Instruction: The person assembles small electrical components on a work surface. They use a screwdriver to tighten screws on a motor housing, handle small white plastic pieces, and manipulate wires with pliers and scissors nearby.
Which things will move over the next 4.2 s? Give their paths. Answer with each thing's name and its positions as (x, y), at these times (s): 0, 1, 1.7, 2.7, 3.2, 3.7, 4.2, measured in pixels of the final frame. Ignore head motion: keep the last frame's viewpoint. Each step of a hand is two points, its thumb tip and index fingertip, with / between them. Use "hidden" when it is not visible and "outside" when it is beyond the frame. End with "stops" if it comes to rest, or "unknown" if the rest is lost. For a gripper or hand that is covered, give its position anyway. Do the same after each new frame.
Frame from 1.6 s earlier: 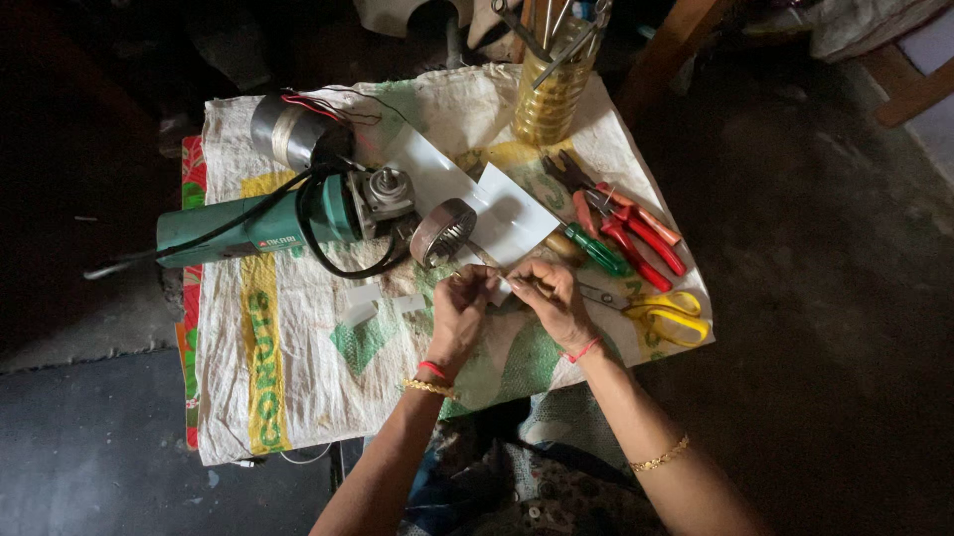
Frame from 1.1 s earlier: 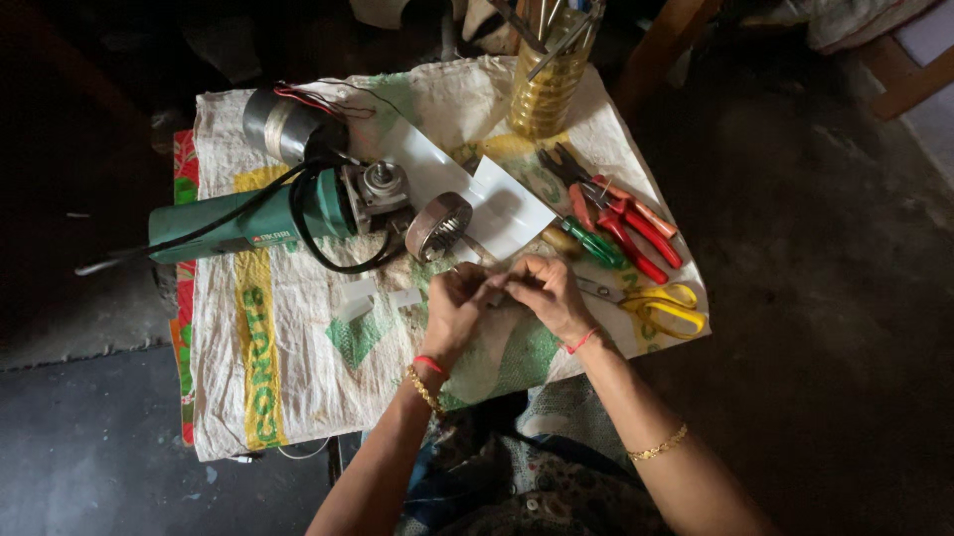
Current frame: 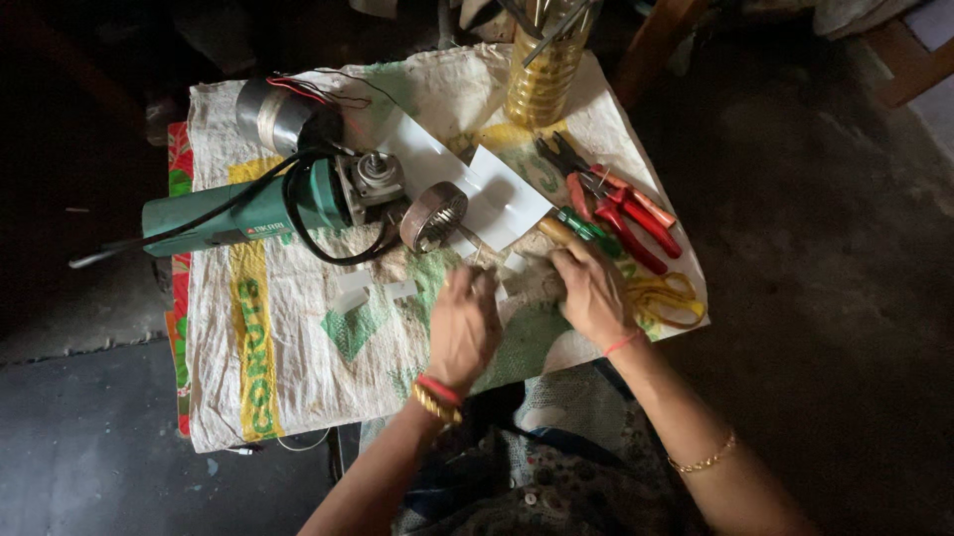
yellow-handled scissors: (638, 293) (622, 285) (621, 260) (618, 274) (619, 275) (616, 251) (612, 247)
left hand: (484, 291)/(489, 274) (530, 338)/(504, 298) (524, 348)/(510, 310) (527, 341)/(510, 297) (529, 345)/(506, 303) (515, 325)/(474, 260) (509, 321)/(477, 249)
right hand: (567, 276)/(557, 255) (559, 282)/(530, 270) (533, 278)/(524, 284) (522, 287)/(517, 280) (525, 287)/(525, 284) stops

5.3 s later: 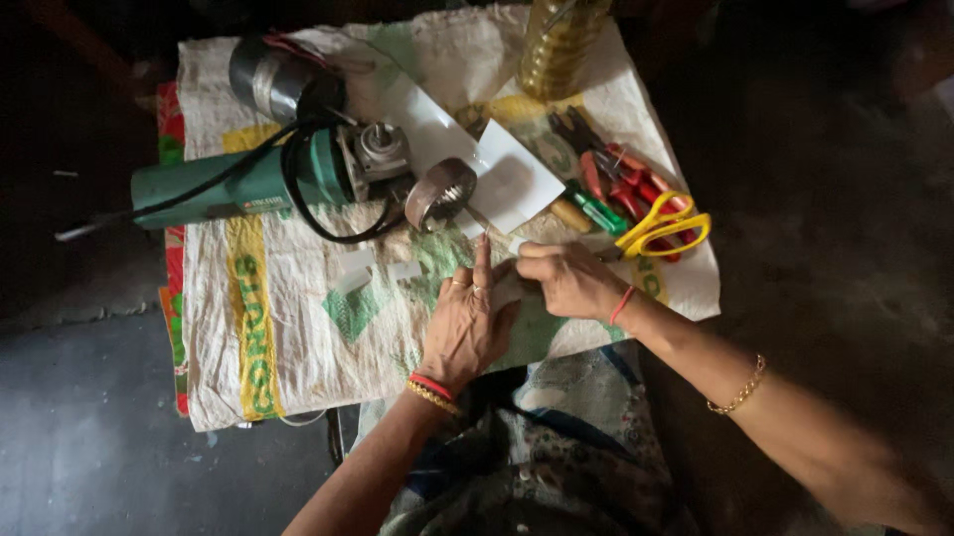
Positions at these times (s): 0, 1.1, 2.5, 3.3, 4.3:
yellow-handled scissors: (630, 240) (631, 269) (634, 259) stops
left hand: (513, 310)/(484, 236) (501, 308)/(494, 282) (482, 268)/(485, 251) stops
right hand: (545, 274)/(538, 276) (534, 258)/(535, 254) (509, 264)/(502, 238) (506, 262)/(504, 246) (503, 276)/(498, 263)

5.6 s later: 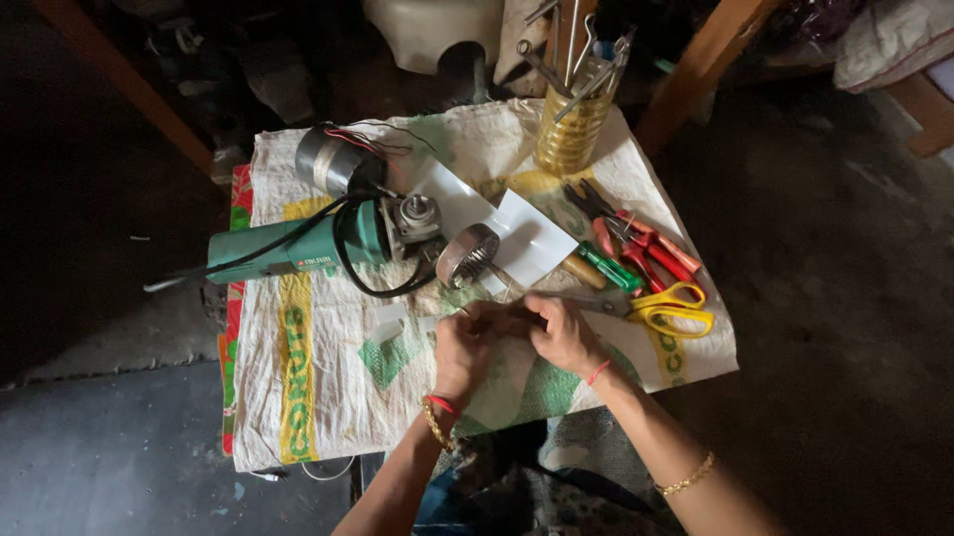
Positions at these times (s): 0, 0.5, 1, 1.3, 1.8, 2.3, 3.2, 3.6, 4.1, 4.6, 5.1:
small white plastic strip: (513, 307) (492, 294) (478, 294) (476, 296) (478, 292) (474, 291) (475, 291) (475, 294) (474, 297) hidden hidden
left hand: (498, 330)/(503, 312) (535, 244)/(500, 208) (487, 253)/(483, 246) (489, 253)/(484, 246) stops
right hand: (525, 321)/(521, 306) (490, 295)/(501, 296) (484, 292)/(488, 296) (483, 295)/(487, 299) (480, 292)/(491, 293) (477, 292)/(488, 291) (480, 288)/(487, 295) (475, 289)/(479, 292) (470, 303)/(492, 303) (474, 297)/(487, 304) (467, 292)/(481, 294)

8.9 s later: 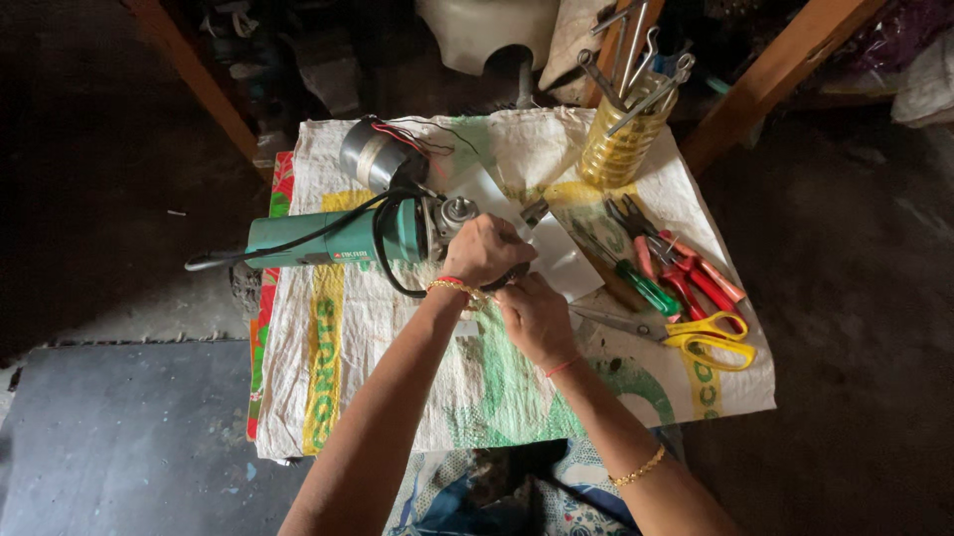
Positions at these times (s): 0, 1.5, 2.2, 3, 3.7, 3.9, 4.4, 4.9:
green-handled screwdriver: (634, 277) (634, 277) (634, 277) (635, 262) (554, 329) (554, 330) (551, 334) (535, 331)
left hand: (530, 253)/(517, 248) (530, 253)/(511, 254) (526, 250)/(502, 254) (517, 243)/(508, 244) (517, 239)/(510, 241) (518, 238)/(509, 241) (521, 238)/(511, 241) (523, 247)/(507, 249)
right hand: (501, 294)/(505, 298) (506, 294)/(512, 297) (511, 289)/(511, 289) (616, 263)/(618, 250) (559, 338)/(544, 315) (562, 337)/(545, 314) (565, 343)/(548, 316) (535, 341)/(530, 311)

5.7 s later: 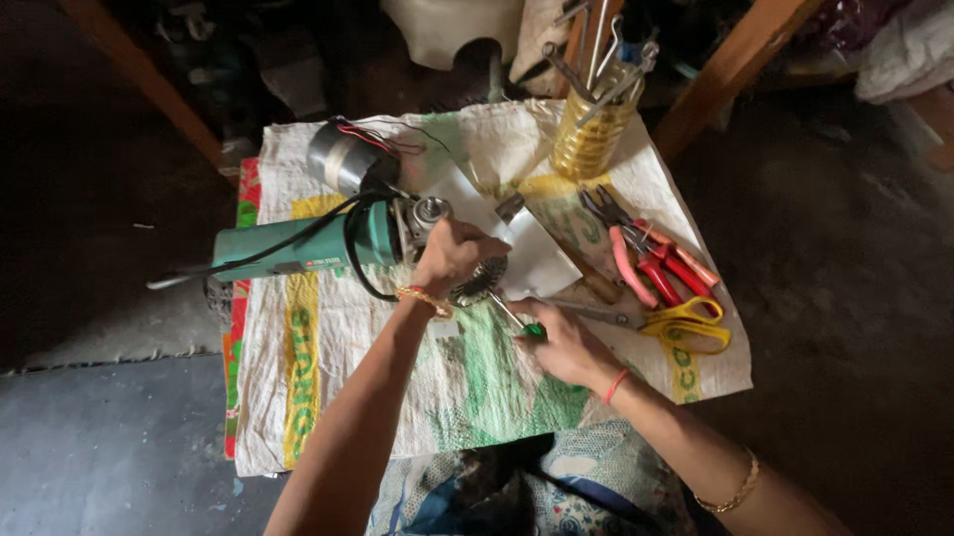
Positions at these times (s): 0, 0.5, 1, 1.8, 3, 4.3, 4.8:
green-handled screwdriver: (531, 329) (530, 328) (538, 320) (530, 328) (527, 325) (614, 306) (607, 301)
left hand: (498, 244)/(504, 243) (504, 239)/(499, 233) (506, 239)/(496, 241) (513, 250)/(496, 250) (505, 243)/(498, 238) (505, 257)/(517, 259) (543, 232)/(494, 255)
right hand: (519, 336)/(509, 303) (536, 336)/(536, 328) (561, 335)/(536, 296) (522, 326)/(531, 330) (536, 335)/(536, 316) (613, 292)/(600, 308) (606, 294)/(597, 310)

